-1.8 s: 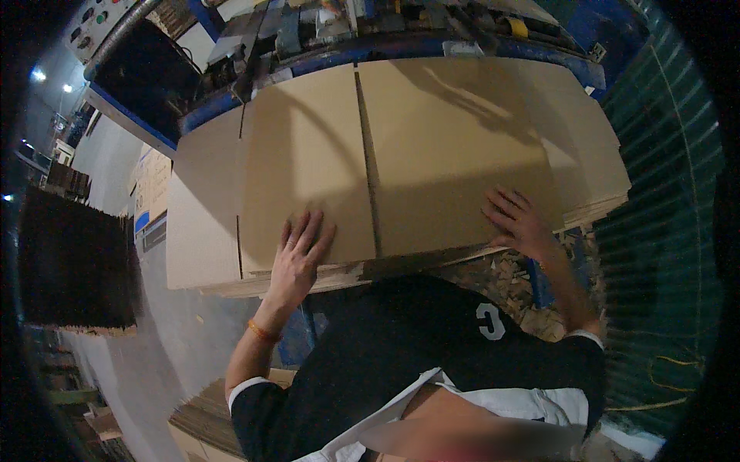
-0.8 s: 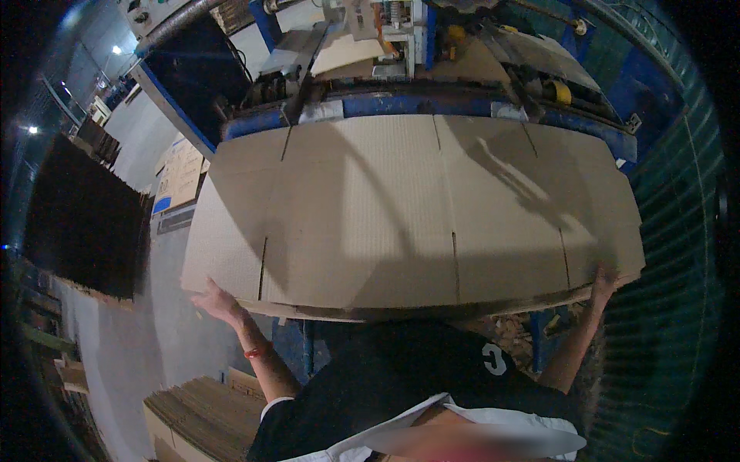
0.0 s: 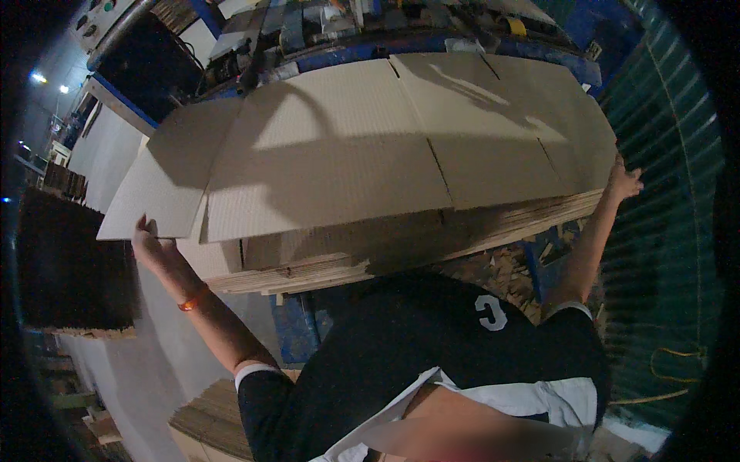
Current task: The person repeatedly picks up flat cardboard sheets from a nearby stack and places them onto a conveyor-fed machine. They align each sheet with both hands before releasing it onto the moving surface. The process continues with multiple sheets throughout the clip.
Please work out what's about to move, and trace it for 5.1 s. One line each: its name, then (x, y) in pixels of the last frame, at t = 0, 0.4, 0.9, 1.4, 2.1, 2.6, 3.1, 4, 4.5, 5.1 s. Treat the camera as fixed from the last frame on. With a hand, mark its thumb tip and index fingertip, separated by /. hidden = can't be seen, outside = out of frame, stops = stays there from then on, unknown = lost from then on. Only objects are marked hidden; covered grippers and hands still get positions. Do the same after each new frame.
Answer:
flat cardboard sheet: (376, 139) (380, 154) (405, 156) (400, 149) (402, 148) (402, 145) (375, 139) (305, 2) hidden hidden
left hand: (145, 224)/(143, 208) (164, 240)/(162, 227) (310, 257)/(341, 226) (255, 174)/(244, 161) (255, 139)/(264, 152) (343, 261)/(328, 205) (336, 245)/(310, 192) (146, 85)/(155, 51) (354, 367)/(377, 279) (362, 409)/(429, 303)
right hand: (622, 162)/(637, 173) (634, 167)/(642, 154) (501, 241)/(487, 224) (543, 118)/(539, 117) (531, 116)/(532, 117) (520, 223)/(531, 175) (513, 200)/(507, 151) (590, 32)/(535, 4) (512, 129)/(503, 76) (581, 146)/(573, 79)

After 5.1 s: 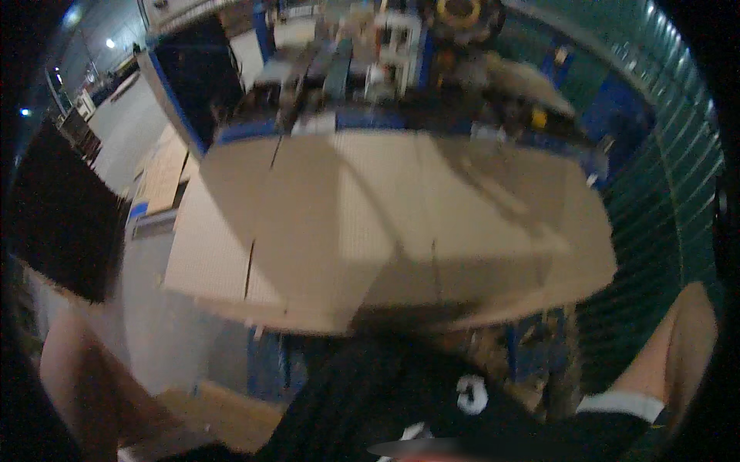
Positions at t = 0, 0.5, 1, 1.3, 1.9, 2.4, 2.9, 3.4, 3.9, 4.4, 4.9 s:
flat cardboard sheet: (393, 225) (393, 225) (393, 225) (393, 225) (381, 224) (415, 218) (415, 234) (414, 195) (411, 144) (418, 92) hidden
flat cardboard sheet: hidden hidden hidden hidden hidden hidden (242, 215) (242, 215) (242, 215) (431, 218) (427, 222)
left hand: (397, 453)/(478, 389) (418, 453)/(513, 426) outside outside/(580, 458) (224, 276)/(200, 296) (168, 261)/(168, 251) (304, 307)/(323, 287) (318, 275)/(331, 246) (330, 176)/(328, 149) (202, 255)/(188, 259) (159, 270)/(147, 270)

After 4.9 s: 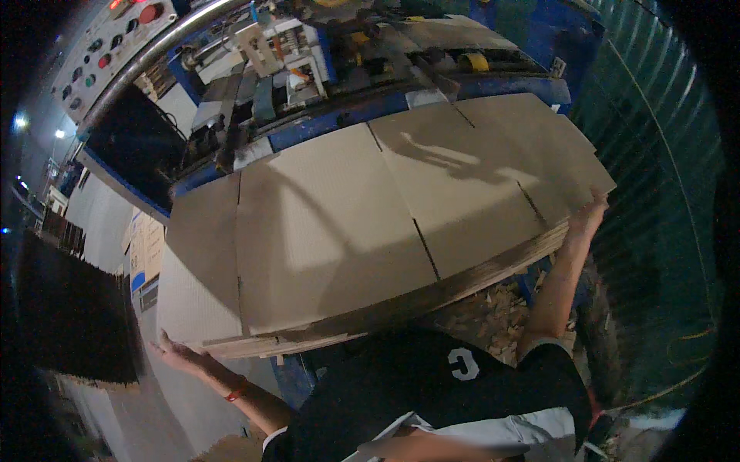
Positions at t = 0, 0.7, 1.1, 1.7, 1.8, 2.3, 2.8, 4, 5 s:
flat cardboard sheet: (364, 214) (345, 227) (364, 234) (346, 174) (343, 169) (341, 147) (334, 85) hidden hidden
flat cardboard sheet: hidden hidden (378, 273) (378, 273) (378, 273) (378, 273) (380, 211) (372, 226) (336, 121)
left hand: (159, 333)/(152, 335) (166, 305)/(164, 296) (300, 330)/(307, 301) (282, 254)/(284, 222) (271, 238)/(274, 209) (282, 219)/(287, 192) (193, 300)/(170, 309) (294, 328)/(308, 308) (273, 191)/(260, 158)
right hand: (594, 187)/(591, 184) (593, 181)/(597, 168) (489, 302)/(480, 284) (454, 245)/(443, 203) (442, 245)/(427, 210) (449, 184)/(437, 169) (537, 193)/(557, 187) (496, 290)/(482, 279) (432, 153)/(430, 130)

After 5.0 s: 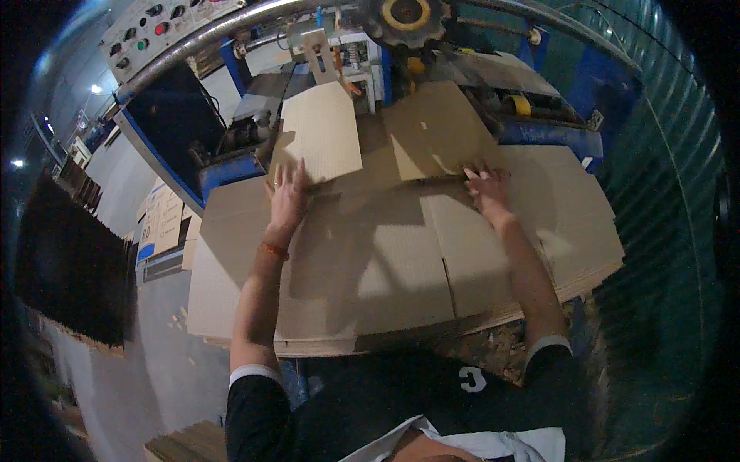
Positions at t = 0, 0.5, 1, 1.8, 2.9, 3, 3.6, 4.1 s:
flat cardboard sheet: (379, 141) (363, 80) hidden hidden hidden hidden hidden hidden
flat cardboard sheet: (393, 248) (387, 242) (395, 236) (401, 248) (400, 244) (400, 244) (385, 201) (379, 155)
left hand: (307, 197)/(301, 163) (212, 312)/(195, 316) (183, 300)/(175, 291) (314, 339)/(330, 314) (322, 323)/(304, 276) (325, 330)/(308, 283) (299, 273)/(310, 257) (324, 202)/(328, 178)
right hand: (467, 189)/(468, 167) (571, 250)/(583, 247) (619, 249)/(623, 236) (505, 329)/(499, 308) (508, 301)/(514, 262) (505, 323)/(508, 284) (500, 283)/(497, 242) (494, 197)/(497, 174)

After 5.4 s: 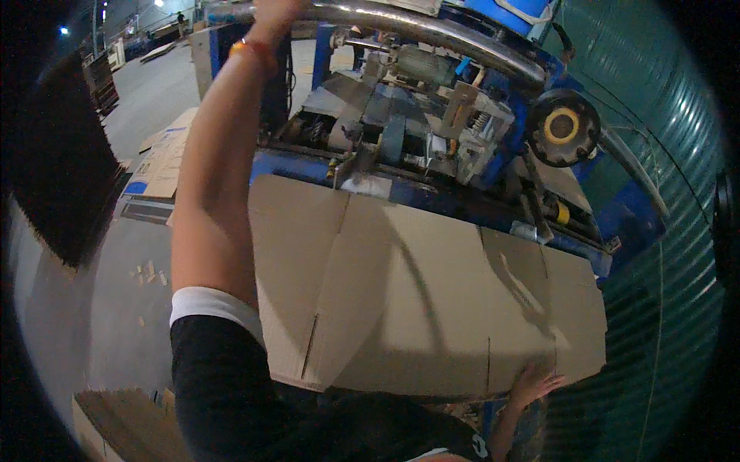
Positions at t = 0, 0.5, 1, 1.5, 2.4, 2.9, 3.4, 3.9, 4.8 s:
flat cardboard sheet: (422, 295) (417, 293) (456, 298) (454, 303) (463, 307) (473, 304) (464, 329) (461, 311) (470, 198)
left hand: outside (180, 326)/(152, 323) (207, 311)/(185, 301) (178, 270)/(164, 257) (189, 308)/(153, 303) (142, 290)/(124, 284) (323, 376)/(331, 356) (344, 368)/(373, 354) (323, 253)/(333, 214)
right hand: (534, 369)/(554, 368) (556, 362)/(568, 359) (559, 358)/(577, 363) (561, 351)/(581, 358) (622, 335)/(624, 332) (616, 330)/(620, 327) (516, 407)/(517, 401) (511, 394)/(511, 380) (526, 294)/(539, 272)

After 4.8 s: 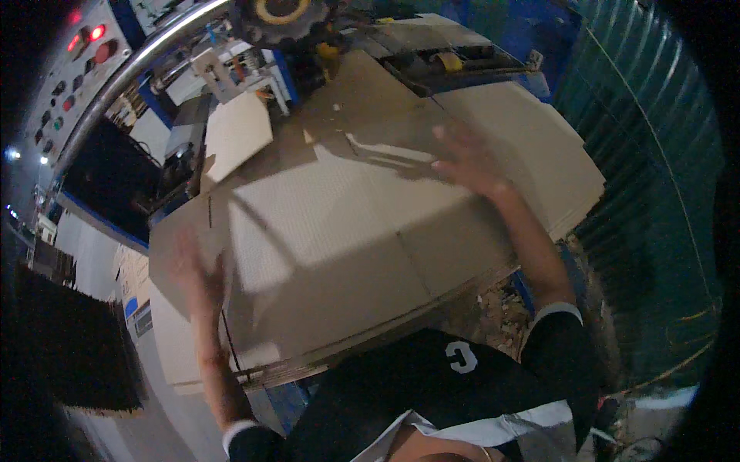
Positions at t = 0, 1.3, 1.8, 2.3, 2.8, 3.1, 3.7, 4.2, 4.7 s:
flat cardboard sheet: (364, 225) (359, 237) (345, 225) (344, 216) (352, 223) (344, 222) (341, 213) (334, 204) (305, 162)
left hand: (213, 261)/(188, 233) (261, 360)/(258, 337) (261, 346)/(268, 319) (189, 237)/(194, 245) (203, 242)/(207, 247) (205, 240)/(184, 228) (273, 334)/(259, 299) (246, 314)/(247, 286) (240, 245)/(230, 216)
right hand: (441, 165)/(440, 134) (488, 300)/(482, 293) (480, 277)/(459, 270) (473, 132)/(473, 137) (476, 139)/(477, 143) (470, 142)/(473, 127) (480, 263)/(476, 213) (464, 246)/(467, 199) (426, 183)/(434, 154)

